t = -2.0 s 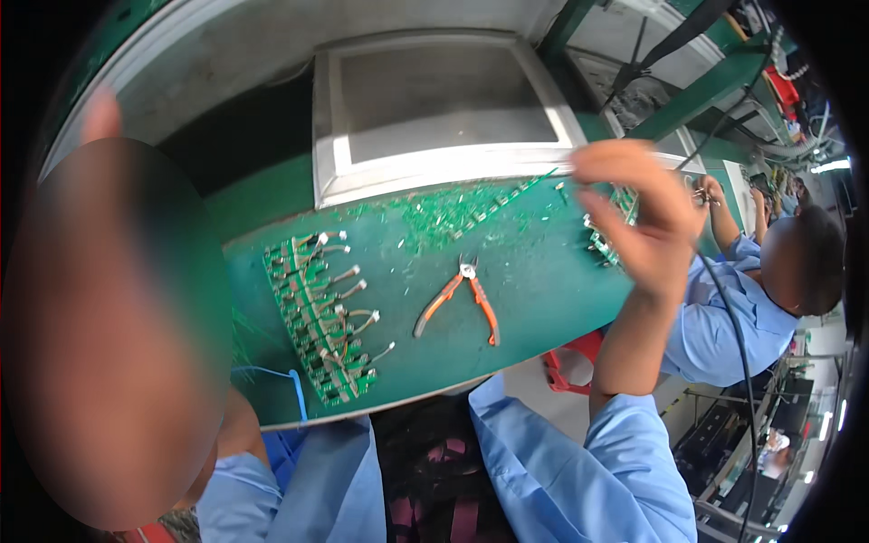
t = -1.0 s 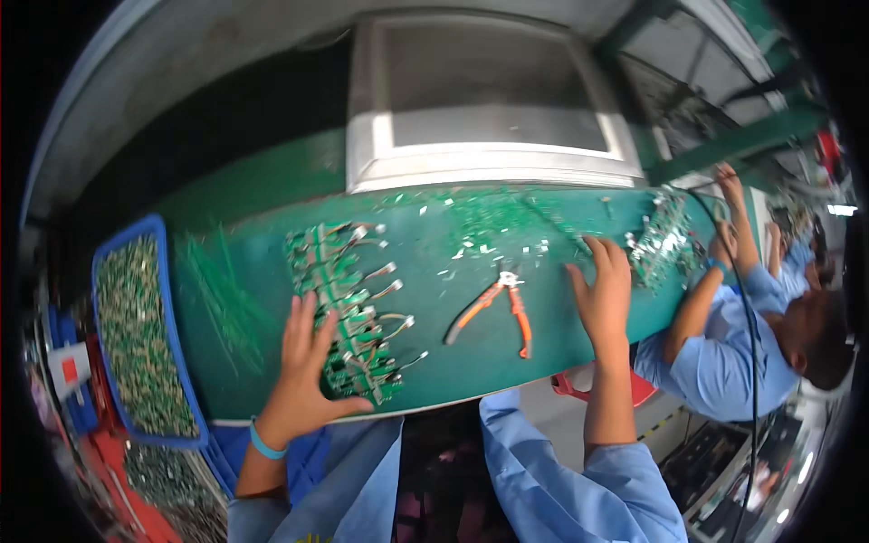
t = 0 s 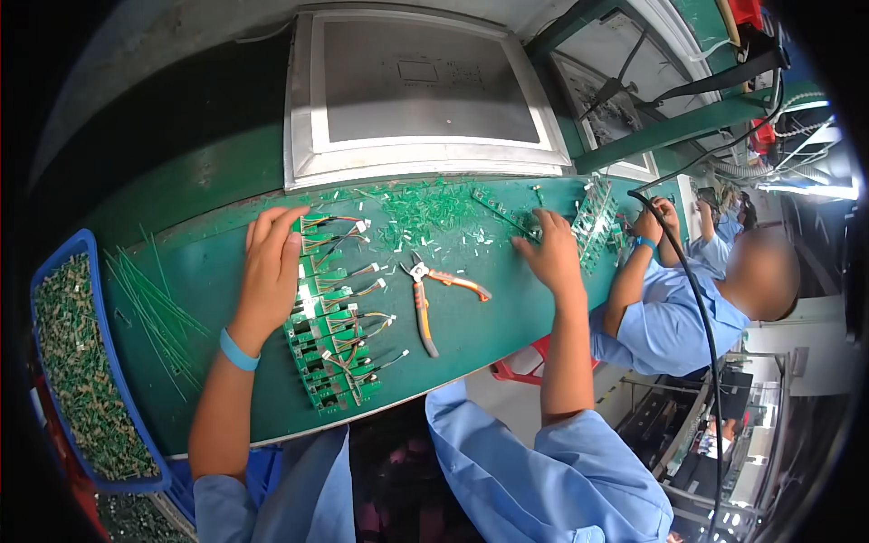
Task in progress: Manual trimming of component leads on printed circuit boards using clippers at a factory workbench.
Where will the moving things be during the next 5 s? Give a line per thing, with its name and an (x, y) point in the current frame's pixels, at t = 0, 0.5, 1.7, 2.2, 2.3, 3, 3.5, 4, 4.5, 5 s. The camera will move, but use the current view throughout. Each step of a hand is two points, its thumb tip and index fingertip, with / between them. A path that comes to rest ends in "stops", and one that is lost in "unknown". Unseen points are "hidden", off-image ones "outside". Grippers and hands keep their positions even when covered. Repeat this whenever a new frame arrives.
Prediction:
long narrow green circuit board strip: (508, 217) (489, 203) (329, 112) (367, 83) (363, 93) (363, 107) (366, 114) (372, 125) (384, 97) (279, 101)
left hand: (297, 241)/(307, 212) (342, 247)/(335, 208) (357, 129)/(354, 109) (369, 139)/(374, 136) (363, 141)/(372, 143) (340, 129)/(345, 140) (358, 146)/(361, 154) (357, 149)/(356, 165) (346, 142)/(344, 158) (300, 99)/(310, 114)
right hand: (520, 234)/(526, 216) (496, 234)/(494, 222) (403, 122)/(404, 116) (367, 113)/(360, 114) (367, 112)/(359, 112) (386, 77)/(370, 88) (427, 91)/(410, 85) (440, 80)/(427, 79) (466, 52)/(448, 42) (428, 134)/(432, 107)

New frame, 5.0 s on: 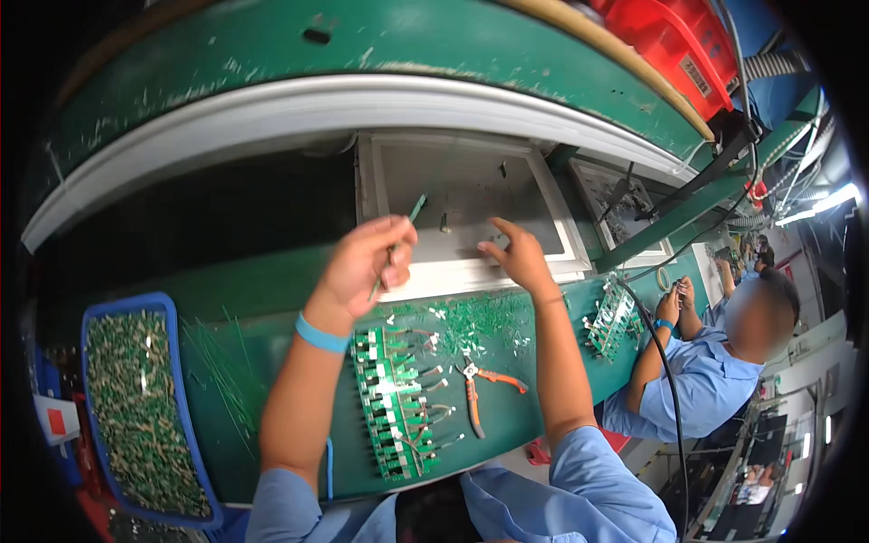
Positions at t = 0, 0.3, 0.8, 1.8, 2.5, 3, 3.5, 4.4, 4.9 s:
orange-handled clippers: (478, 383) (478, 383) (478, 383) (478, 383) (490, 375) (446, 354) (439, 353) (442, 354) (470, 347)
long narrow green circuit board strip: (402, 233) (310, 246) hidden hidden hidden hidden hidden hidden hidden
bunch of thin green strips: (224, 373) (224, 373) (224, 373) (211, 390) stops
left hand: (400, 224)/(410, 238) (298, 293)/(301, 309) (251, 423)/(230, 403) (242, 438)/(234, 413) (378, 338)/(384, 319) (377, 332)/(390, 320) (369, 325)/(376, 322) (379, 332)/(380, 327) (390, 350)/(393, 321)
right hand: (484, 246)/(487, 222) (493, 278)/(494, 253) (498, 278)/(493, 250) (476, 423)/(500, 369) (502, 400)/(502, 367) (472, 361)/(456, 328) (468, 358)/(449, 326) (474, 358)/(455, 328) (499, 361)/(491, 331)

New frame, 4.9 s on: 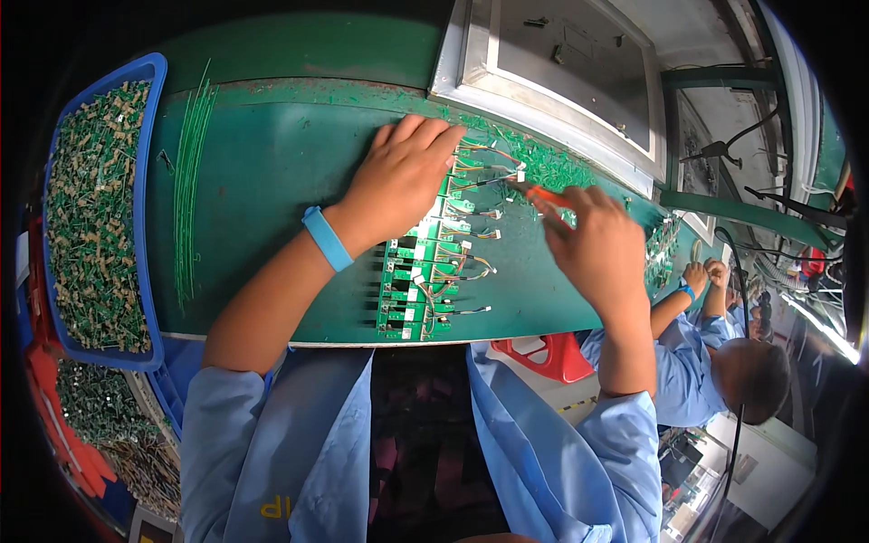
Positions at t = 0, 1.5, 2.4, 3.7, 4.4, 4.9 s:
orange-handled clippers: (546, 200) (528, 276) (513, 282) (492, 278) (503, 311) (485, 315)
left hand: (443, 163)/(461, 130) (470, 284)/(479, 231) (438, 269)/(447, 254) (431, 257)/(439, 254) (431, 265)/(441, 249) (418, 336)/(444, 258)
right hand: (564, 233)/(572, 194) (545, 298)/(557, 268) (536, 309)/(539, 263) (525, 301)/(517, 255) (529, 324)/(533, 283) (512, 340)/(506, 293)

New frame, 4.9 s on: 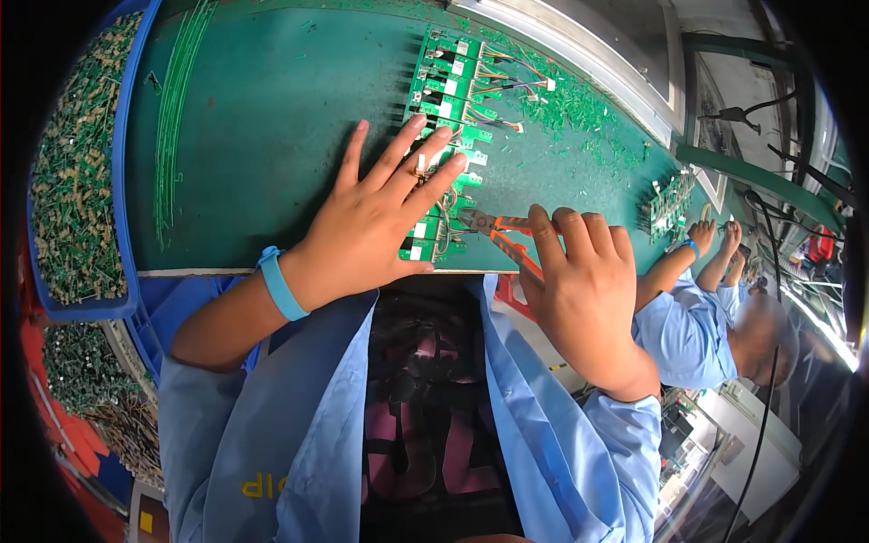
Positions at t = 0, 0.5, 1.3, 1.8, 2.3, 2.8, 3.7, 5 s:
orange-handled clippers: (508, 233) (575, 226) (495, 277) (535, 275) (470, 286) (470, 286) (482, 291) (481, 245)
right hand: (536, 266)/(534, 207) (570, 255)/(591, 214) (519, 293)/(529, 254) (531, 298)/(531, 279) (459, 315)/(449, 297) (459, 312)/(454, 299) (466, 307)/(468, 275) (475, 270)/(463, 259)

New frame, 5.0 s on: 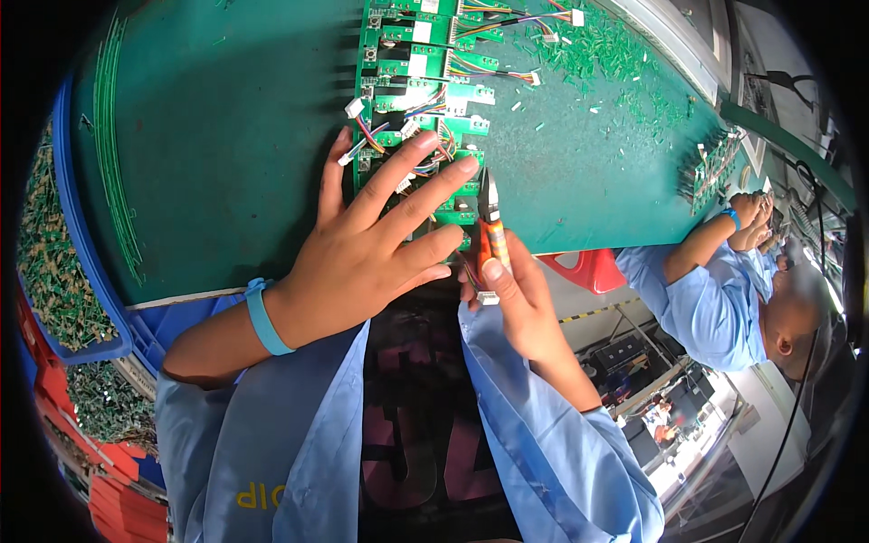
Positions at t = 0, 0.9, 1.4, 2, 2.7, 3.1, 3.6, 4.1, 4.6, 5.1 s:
orange-handled clippers: (492, 231) (496, 217) (510, 167) (508, 165) (514, 140) (522, 119) (523, 115) (535, 68) (535, 72) (554, 97)
left hand: (441, 267)/(436, 241) (440, 264)/(442, 240) (478, 224)/(482, 138) unknown
right hand: (484, 265)/(470, 248) (485, 250)/(472, 236) (507, 196)/(487, 203) (505, 194)/(483, 190) (516, 160)/(491, 170) (526, 145)/(495, 152) (523, 136)/(496, 149) (542, 81)/(507, 90) (545, 74)/(507, 109) (551, 116)/(529, 134)

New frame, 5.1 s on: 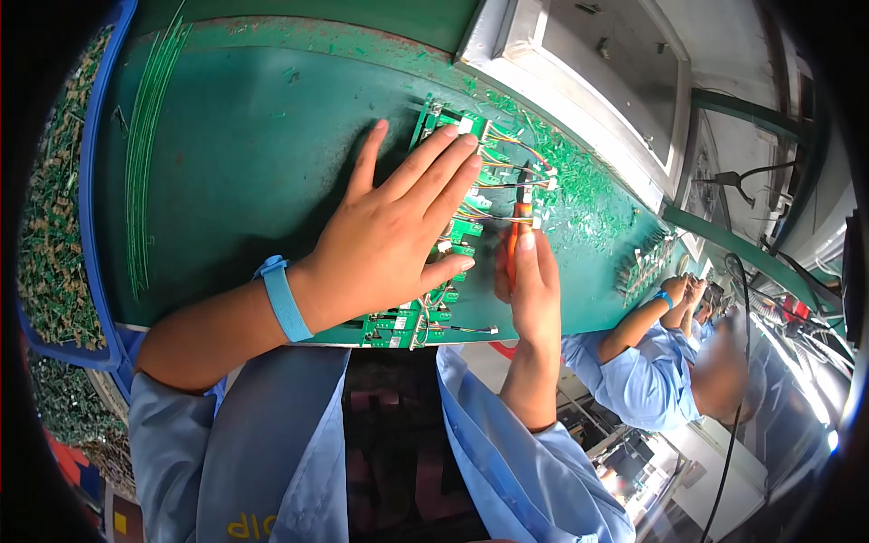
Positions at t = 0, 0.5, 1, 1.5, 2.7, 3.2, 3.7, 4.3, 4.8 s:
orange-handled clippers: (523, 214) (541, 251) (544, 262) stops
green circuit board panel with wires: (432, 221) (429, 232) (392, 204) (365, 179) (389, 206) (453, 235) (476, 258) stops
left hand: (459, 259)/(478, 162) (426, 234)/(448, 131) (408, 106)/(435, 73) (222, 169)/(238, 113) (359, 266)/(379, 219) (450, 342)/(418, 254) (507, 232)/(558, 211) (480, 253)/(523, 262) (402, 266)/(427, 264)
right hand: (518, 234)/(498, 243) (485, 298)/(496, 289) (374, 307)/(354, 304) (455, 232)/(480, 205) (389, 233)/(440, 184) (467, 263)/(472, 222) (508, 296)/(561, 261) (583, 298)/(630, 283) (547, 286)/(572, 270)

